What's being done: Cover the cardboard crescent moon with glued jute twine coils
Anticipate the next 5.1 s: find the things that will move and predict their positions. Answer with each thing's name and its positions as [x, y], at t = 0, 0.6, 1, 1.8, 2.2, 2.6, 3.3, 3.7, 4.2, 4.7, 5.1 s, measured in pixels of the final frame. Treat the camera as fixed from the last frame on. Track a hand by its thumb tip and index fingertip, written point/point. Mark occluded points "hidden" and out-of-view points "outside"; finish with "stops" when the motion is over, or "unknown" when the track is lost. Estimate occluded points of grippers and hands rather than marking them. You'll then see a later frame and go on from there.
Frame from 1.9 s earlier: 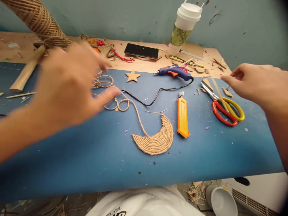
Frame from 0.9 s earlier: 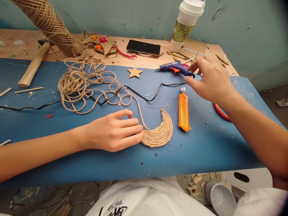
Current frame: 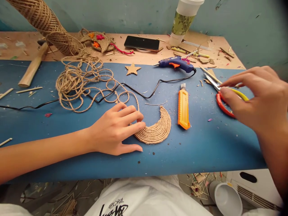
twine-covered cardboard crescent moon: [158, 133] [153, 128] [154, 125] [159, 125] [149, 122] [156, 131] [157, 133] stops
left hand: [144, 148]/[143, 127] [141, 145]/[143, 129] [143, 143]/[144, 130] [138, 132]/[138, 126] [139, 135]/[135, 121] [140, 136]/[140, 129] [138, 135]/[142, 130] [137, 135]/[143, 130] [156, 126]/[153, 120] [161, 113]/[160, 117] [154, 100]/[136, 113]
right hand: [220, 90]/[220, 89] [154, 137]/[153, 132] [154, 138]/[151, 130] unknown

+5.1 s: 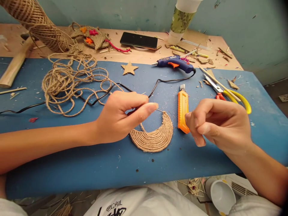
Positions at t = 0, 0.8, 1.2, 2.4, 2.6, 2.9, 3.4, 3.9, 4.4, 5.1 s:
twine-covered cardboard crescent moon: [156, 140] [156, 140] [162, 137] [161, 98] [164, 7] hidden [129, 9] [121, 42] [126, 48] [126, 57]
scissors with red and yellow handles: [224, 95] [224, 95] [226, 96] [238, 107] [233, 107] [221, 106] [193, 106] [180, 114] [179, 118] [177, 121]
orange utility knife: [183, 109] [183, 109] [183, 109] [183, 109] [183, 109] [183, 109] [183, 109] [187, 99] [187, 94] [192, 80]
left hand: [154, 104]/[133, 119] [228, 78]/[281, 21] [155, 158]/[144, 137] [147, 108]/[141, 113] [156, 53]/[149, 61] unknown
right hand: [198, 129]/[200, 128] [199, 146]/[201, 147] [227, 102]/[233, 100] [225, 116]/[218, 105] unknown

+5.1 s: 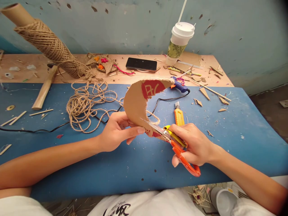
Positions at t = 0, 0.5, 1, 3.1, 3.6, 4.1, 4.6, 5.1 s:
twine-covered cardboard crescent moon: [136, 103] [135, 104] [127, 99] [144, 154] stops
scissors with red and yellow handles: [172, 142] [172, 139] [182, 139] hidden hidden [231, 115] [217, 117] [217, 117]
orange utility knife: [180, 119] [180, 119] [180, 119] [180, 132] stops
left hand: [147, 130]/[148, 129] [147, 130]/[148, 130] [142, 127]/[146, 127] [172, 131]/[166, 136] [90, 39]/[75, 59] [111, 66]/[100, 48] [146, 138]/[143, 128] [141, 131]/[141, 131]
right hand: [170, 167]/[173, 142] [169, 165]/[170, 138] [184, 165]/[177, 140] unknown

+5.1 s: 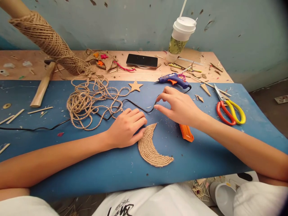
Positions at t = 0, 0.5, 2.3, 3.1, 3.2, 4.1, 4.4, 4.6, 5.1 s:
twine-covered cardboard crescent moon: [147, 148] [147, 148] [148, 147] [152, 134] [152, 134] [151, 127] [150, 126] [152, 130] [153, 132]
left hand: [145, 127]/[144, 126] [146, 127]/[147, 121] [153, 158]/[151, 124] [142, 133]/[155, 121] [141, 127]/[151, 118] [146, 136]/[150, 123] [146, 133]/[144, 123] [146, 135]/[147, 125] [145, 134]/[151, 126]
right hand: [155, 106]/[157, 103] [151, 100]/[156, 103] [234, 85]/[246, 72] [175, 109]/[172, 105] [174, 114]/[168, 107] [166, 129]/[161, 122] [166, 126]/[163, 122] [167, 124]/[163, 121] [161, 129]/[160, 129]

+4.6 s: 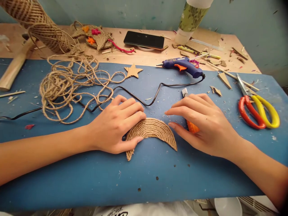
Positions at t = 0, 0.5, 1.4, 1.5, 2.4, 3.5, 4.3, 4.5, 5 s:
left hand: [142, 135]/[144, 122] [140, 133]/[150, 123] [140, 134]/[150, 124] [140, 135]/[150, 124] [141, 135]/[146, 126] [141, 135]/[146, 126] [140, 135]/[146, 126] [142, 134]/[146, 125] [187, 134]/[200, 130]
right hand: [171, 122]/[167, 116] [163, 128]/[161, 128] [282, 32]/[268, 75] [265, 42]/[256, 73] [140, 52]/[144, 40] [142, 52]/[143, 33] [144, 41]/[147, 32] [148, 40]/[150, 36] unknown

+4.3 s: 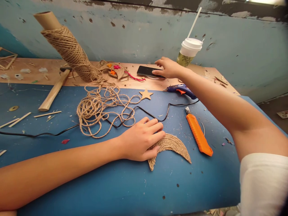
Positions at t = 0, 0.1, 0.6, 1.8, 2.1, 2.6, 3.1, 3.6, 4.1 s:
twine-covered cardboard crescent moon: [169, 142] [169, 142] [169, 142] [169, 142] [169, 143] [172, 144] [177, 149] [174, 146] [166, 137]
blue hot glue gun: [182, 90] [182, 90] [182, 90] [182, 90] [182, 90] [182, 90] [182, 90] [180, 86] [211, 100]
left hand: [159, 146]/[162, 138] [161, 145]/[163, 137] [203, 139]/[210, 136] [155, 106]/[159, 93] [153, 141]/[167, 136] [159, 154]/[174, 142] [160, 161]/[175, 144] [162, 165]/[169, 147] [158, 156]/[163, 141]

